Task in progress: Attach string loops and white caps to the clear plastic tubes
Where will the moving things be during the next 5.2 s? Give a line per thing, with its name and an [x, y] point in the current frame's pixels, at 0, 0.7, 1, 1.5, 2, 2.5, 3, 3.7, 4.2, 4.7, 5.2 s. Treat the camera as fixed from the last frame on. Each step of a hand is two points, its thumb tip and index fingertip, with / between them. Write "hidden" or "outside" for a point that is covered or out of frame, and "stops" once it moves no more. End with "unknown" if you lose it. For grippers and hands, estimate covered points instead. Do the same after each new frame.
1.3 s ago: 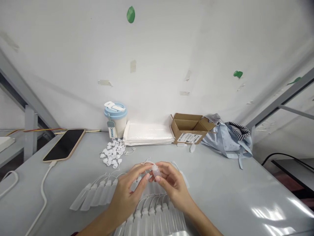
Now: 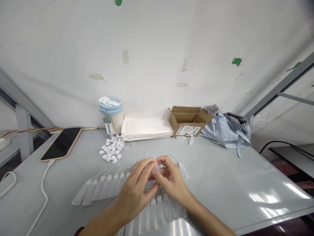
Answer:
clear plastic tube: [157, 170] [155, 174] [134, 190] [108, 221] [110, 225] stops
clear plastic tube: [181, 138] [181, 138] [181, 138] [181, 138] [181, 138] [181, 138] [181, 138] [180, 140] [178, 141] [178, 144] [149, 165]
thin white string loop: [155, 159] [140, 175] [133, 183] [122, 196] [124, 199] [125, 199] [123, 200] stops
thin white string loop: hidden hidden hidden hidden hidden hidden hidden hidden [140, 147] [136, 149] [133, 155]
left hand: [154, 178]/[159, 164] [153, 180]/[160, 167] [128, 202]/[133, 181] outside/[112, 207] outside/[115, 210] outside/[118, 210] [125, 166]/[129, 170] [145, 157]/[148, 159] [136, 159]/[139, 159] [138, 161]/[141, 161] [142, 164]/[145, 166]
right hand: [153, 170]/[154, 164] [156, 169]/[155, 165] [157, 170]/[154, 177] [161, 160]/[160, 170] [165, 156]/[163, 166] [174, 147]/[173, 153] [186, 142]/[184, 139] [182, 143]/[178, 135] [179, 142]/[177, 140] [175, 145]/[175, 143] [150, 169]/[148, 162]

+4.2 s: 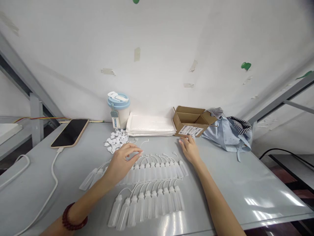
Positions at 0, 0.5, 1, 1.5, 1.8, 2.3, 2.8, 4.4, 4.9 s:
clear plastic tube: [181, 140] [180, 142] [153, 159] [154, 159] [154, 161] [153, 162] [155, 159] [121, 184] [92, 231]
thin white string loop: [144, 142] [141, 144] [138, 149] [142, 154] [142, 153] [143, 156] [147, 149] [129, 156] [110, 192]
left hand: [140, 153]/[143, 153] [142, 155]/[145, 156] [146, 158]/[149, 160] [147, 158]/[150, 160] [148, 160]/[151, 158] [149, 163]/[153, 161] [149, 162]/[154, 158] [113, 191]/[126, 173] outside/[100, 215]
right hand: [181, 141]/[179, 139] [178, 143]/[178, 142] [153, 163]/[152, 157] [154, 164]/[153, 158] [154, 165]/[151, 159] [155, 165]/[150, 160] [156, 163]/[152, 156] [184, 140]/[184, 141] [186, 142]/[189, 137]

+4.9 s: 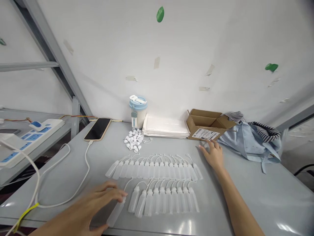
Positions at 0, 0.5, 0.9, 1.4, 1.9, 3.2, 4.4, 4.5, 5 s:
clear plastic tube: [116, 211] [116, 208] [121, 204] [125, 197] [126, 199] stops
clear plastic tube: [208, 145] [208, 145] [208, 145] [206, 149] [205, 149] [193, 151] [184, 157] [183, 158] [176, 158]
thin white string loop: [129, 182] [132, 185] [134, 182] stops
thin white string loop: hidden hidden hidden hidden [149, 141] [149, 134] [164, 149] [163, 151] [168, 154]
left hand: [99, 219]/[122, 199] [99, 211]/[122, 202] [106, 209]/[126, 198] [119, 207]/[130, 191] [135, 165]/[136, 163] [147, 131]/[147, 133] [168, 151]/[169, 151] [169, 155]/[170, 155] [168, 160]/[170, 162]
right hand: [200, 145]/[204, 140] [201, 146]/[204, 143] [203, 147]/[206, 144] [206, 149]/[203, 146] [201, 146]/[200, 145] [187, 151]/[187, 146] [177, 161]/[183, 161] [176, 162]/[183, 162] [172, 163]/[176, 162]

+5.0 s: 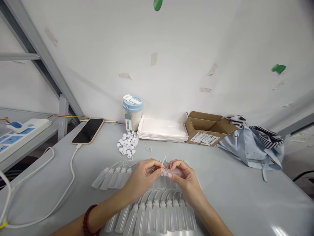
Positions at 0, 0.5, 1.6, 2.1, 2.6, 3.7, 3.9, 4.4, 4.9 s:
clear plastic tube: [172, 172] [173, 171] [170, 174] [168, 174] [173, 168] [214, 214] [209, 225] [199, 205] [199, 207]
thin white string loop: [163, 163] [158, 164] [165, 163] [162, 162] [165, 159] [209, 194] [205, 206] hidden hidden
left hand: [164, 170]/[166, 172] [165, 173]/[166, 172] [165, 169]/[166, 172] [166, 172]/[166, 178] [168, 167]/[169, 172] [144, 155]/[144, 156] [139, 150]/[139, 151] [155, 151]/[155, 147] [120, 135]/[121, 138]
right hand: [168, 174]/[173, 172] [168, 169]/[168, 170] [166, 175]/[163, 169] [166, 177]/[160, 170] [170, 171]/[165, 163] [208, 215]/[206, 207] [205, 222]/[204, 216] [196, 209]/[194, 200] unknown

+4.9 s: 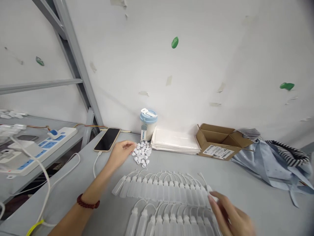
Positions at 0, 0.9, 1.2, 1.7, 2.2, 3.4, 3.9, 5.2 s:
clear plastic tube: [218, 226] [220, 232] stops
left hand: [138, 144]/[138, 146] [138, 146]/[137, 147] [136, 144]/[135, 145] [138, 146]/[137, 145] [138, 147]/[137, 145] [129, 140]/[127, 141] [120, 145]/[120, 140] [143, 155]/[140, 154]

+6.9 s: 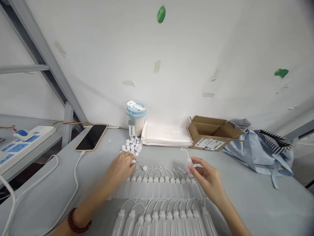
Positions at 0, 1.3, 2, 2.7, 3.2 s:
clear tube with string loop: [190, 167] [166, 180] [167, 185] [166, 185] hidden
small white cap: [133, 161] [160, 179] [161, 185] stops
left hand: [133, 163]/[135, 166] [161, 178]/[163, 182] [164, 183]/[162, 191] [165, 181]/[158, 196] [166, 188]/[163, 190]
right hand: [189, 168]/[188, 165] [170, 187]/[165, 177] [175, 191]/[162, 183] [172, 191]/[162, 183] unknown

